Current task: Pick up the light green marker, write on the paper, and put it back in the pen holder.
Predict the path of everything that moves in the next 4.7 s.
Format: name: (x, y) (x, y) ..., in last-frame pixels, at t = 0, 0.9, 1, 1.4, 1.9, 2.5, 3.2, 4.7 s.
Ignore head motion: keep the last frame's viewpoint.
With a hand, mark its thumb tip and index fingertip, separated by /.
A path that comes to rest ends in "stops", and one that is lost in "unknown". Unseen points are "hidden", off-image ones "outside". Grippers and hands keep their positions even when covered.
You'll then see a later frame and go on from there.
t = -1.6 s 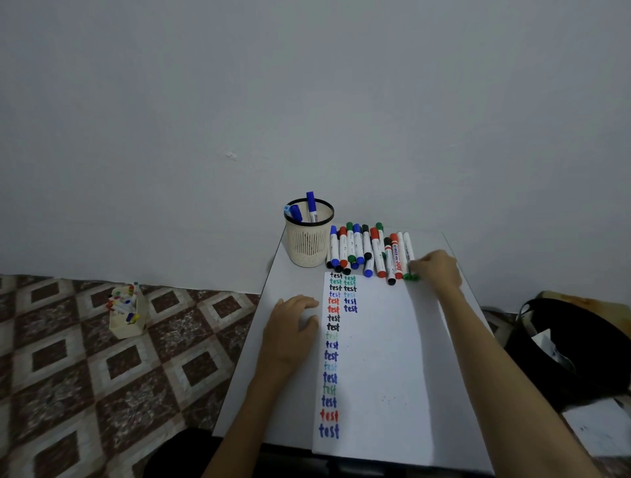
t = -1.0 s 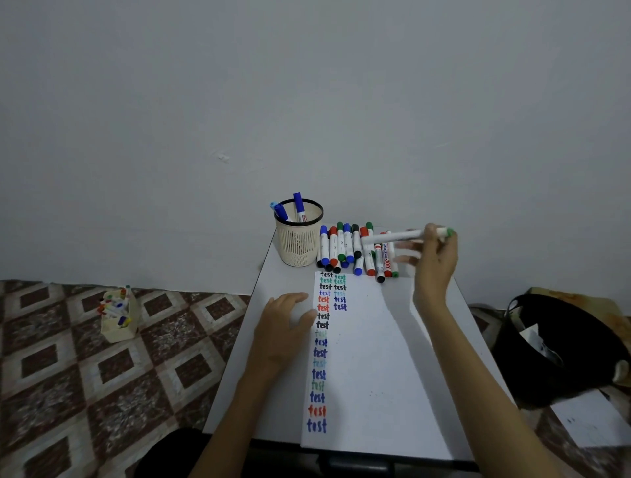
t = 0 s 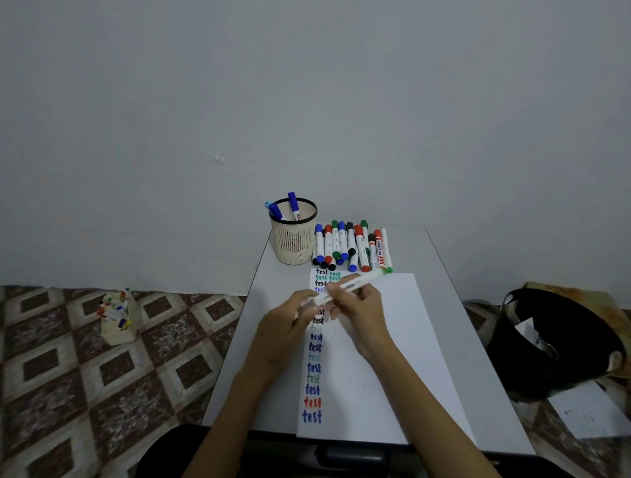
white marker with light green ends: (348, 286) (365, 282) (365, 281) (364, 283) (366, 280) (369, 279) (369, 280) (331, 295)
left hand: (313, 304)/(316, 292) (309, 316)/(311, 309) (310, 317)/(311, 309) (309, 316)/(312, 309) (310, 316)/(311, 309) (310, 315)/(312, 311) (301, 310)/(312, 306) (301, 311)/(296, 297)
right hand: (330, 287)/(332, 287) (333, 294)/(345, 291) (333, 294)/(344, 291) (334, 292)/(345, 291) (335, 292)/(347, 291) (336, 292)/(348, 291) (340, 292)/(350, 290) (324, 295)/(325, 291)

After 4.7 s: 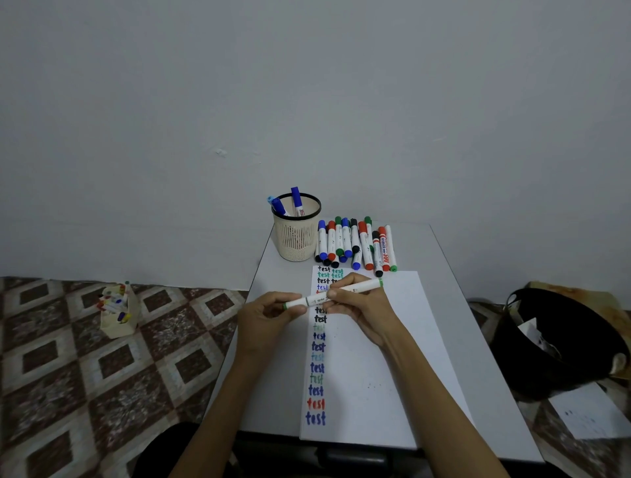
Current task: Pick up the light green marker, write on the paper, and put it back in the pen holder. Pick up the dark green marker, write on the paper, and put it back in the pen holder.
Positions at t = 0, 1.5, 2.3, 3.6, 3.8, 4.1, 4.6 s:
white marker with light green ends: (335, 294) (333, 164) (308, 199) stops
white marker with dark green ends: (390, 247) hidden hidden (336, 294) (344, 297) (350, 295) (374, 288)
left hand: (303, 309)/(299, 295) (316, 305)/(312, 285) (316, 307)/(312, 286) (313, 302)/(317, 295) (327, 311)/(320, 307) (326, 315)/(322, 308) (309, 316)/(315, 309)
right hand: (328, 294)/(329, 289) (332, 159)/(358, 124) (373, 218)/(373, 203) (330, 290)/(332, 283) (316, 303)/(318, 299) (324, 298)/(323, 296) (343, 281)/(347, 278)

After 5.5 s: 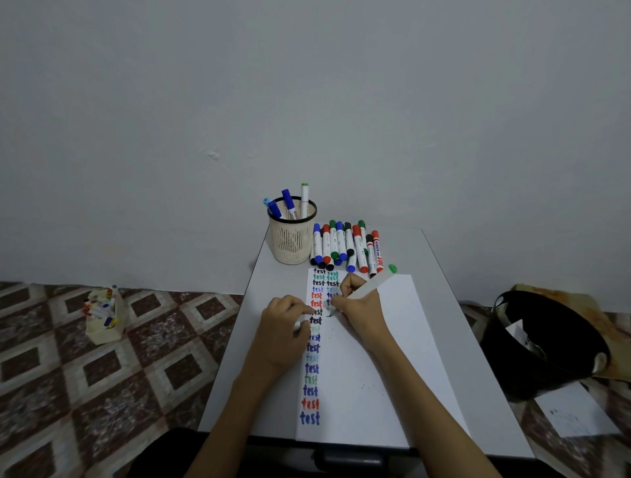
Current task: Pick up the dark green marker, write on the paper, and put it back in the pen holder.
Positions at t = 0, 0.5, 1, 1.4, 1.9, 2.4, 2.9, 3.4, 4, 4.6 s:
white marker with dark green ends: (365, 289) (368, 289) (367, 288) (369, 288) (370, 288) (390, 290) (366, 294) (342, 298) (329, 302) (330, 306)
left hand: (309, 317)/(310, 312) (309, 316)/(311, 312) (309, 317)/(311, 313) (309, 316)/(311, 313) (309, 317)/(311, 312) (302, 323)/(306, 300) (303, 310)/(301, 299) (300, 305)/(302, 297) (295, 311)/(294, 296) (299, 315)/(298, 298)
right hand: (333, 300)/(346, 297) (334, 304)/(348, 300) (334, 303)/(348, 300) (336, 304)/(349, 301) (340, 298)/(351, 297) (347, 279)/(365, 287) (357, 273)/(355, 286) (342, 280)/(331, 291) (335, 303)/(334, 297) (335, 303)/(334, 299)

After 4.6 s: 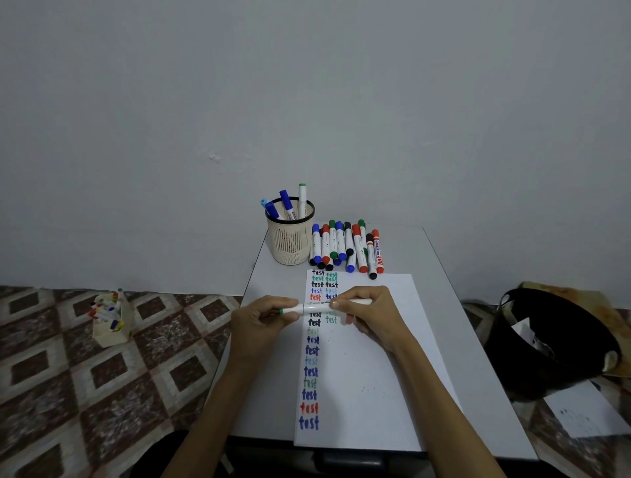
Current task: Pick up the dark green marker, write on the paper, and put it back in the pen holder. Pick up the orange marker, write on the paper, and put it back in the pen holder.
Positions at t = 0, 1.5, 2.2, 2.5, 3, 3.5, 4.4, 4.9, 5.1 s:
white marker with dark green ends: (326, 306) (301, 200) (309, 203) stops
orange-capped marker: (378, 251) (378, 251) (380, 248) (391, 241) (410, 294) (391, 288) (331, 305) (375, 305) (366, 301)
left hand: (297, 315)/(295, 299) (294, 307)/(297, 300) (313, 321)/(308, 312) (314, 322)/(308, 312) (313, 323)/(307, 314) (313, 317)/(305, 304) (314, 315)/(316, 309) (304, 316)/(308, 313) (310, 323)/(309, 314)
right hand: (333, 303)/(332, 299) (307, 202)/(305, 180) (384, 254)/(379, 249) (390, 240)/(395, 239) (423, 267)/(409, 269) (401, 257)/(388, 267) (320, 300)/(319, 305) (345, 293)/(347, 291) (331, 296)/(342, 293)

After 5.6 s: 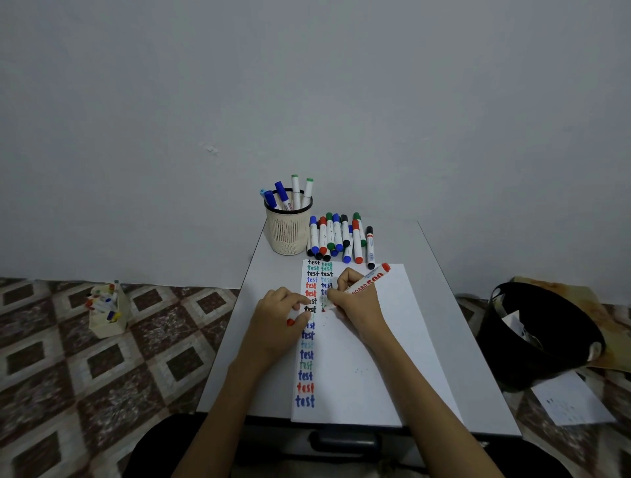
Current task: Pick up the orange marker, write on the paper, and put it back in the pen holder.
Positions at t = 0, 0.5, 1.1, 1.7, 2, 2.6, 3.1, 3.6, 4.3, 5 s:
orange-capped marker: (361, 286) (361, 287) (360, 284) (363, 284) (365, 284) (372, 282) (383, 285) (354, 286) (328, 291) (322, 298)
left hand: (309, 310)/(307, 303) (310, 309)/(307, 301) (311, 308)/(308, 301) (312, 309)/(308, 301) (311, 308)/(308, 300) (311, 310)/(309, 302) (297, 322)/(292, 313) (296, 301)/(295, 288) (293, 301)/(292, 285) (292, 302)/(289, 290)
right hand: (329, 295)/(341, 293) (328, 293)/(340, 293) (329, 296)/(342, 295) (331, 297)/(344, 295) (336, 296)/(348, 295) (339, 292)/(352, 291) (348, 268)/(361, 280) (340, 285)/(345, 283) (322, 291)/(331, 286) (331, 294)/(327, 290)

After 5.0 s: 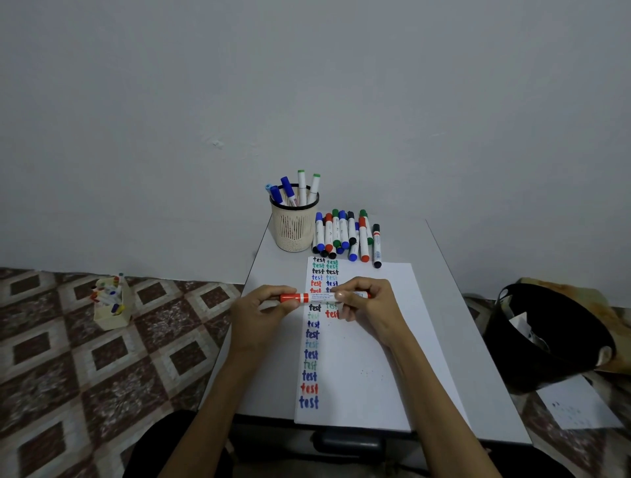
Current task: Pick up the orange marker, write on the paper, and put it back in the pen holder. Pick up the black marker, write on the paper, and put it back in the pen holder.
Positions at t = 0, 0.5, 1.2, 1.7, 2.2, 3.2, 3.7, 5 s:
orange-capped marker: (327, 297) (314, 292) (315, 151) (313, 198) stops
black-capped marker: (377, 245) (377, 245) (377, 245) (377, 245) (377, 242) (331, 288) (353, 273) (365, 296)
left hand: (297, 301)/(294, 288) (289, 294)/(288, 282) (308, 303)/(310, 285) (308, 303)/(309, 285) (309, 306)/(309, 287) (313, 301)/(316, 302) (309, 297)/(308, 290) (312, 314)/(308, 309)
right hand: (336, 293)/(332, 289) (314, 294)/(315, 283) (314, 145)/(327, 103) (326, 190)/(318, 169) (377, 249)/(381, 246) (316, 290)/(315, 291) (331, 274)/(335, 272) (329, 301)/(341, 301)

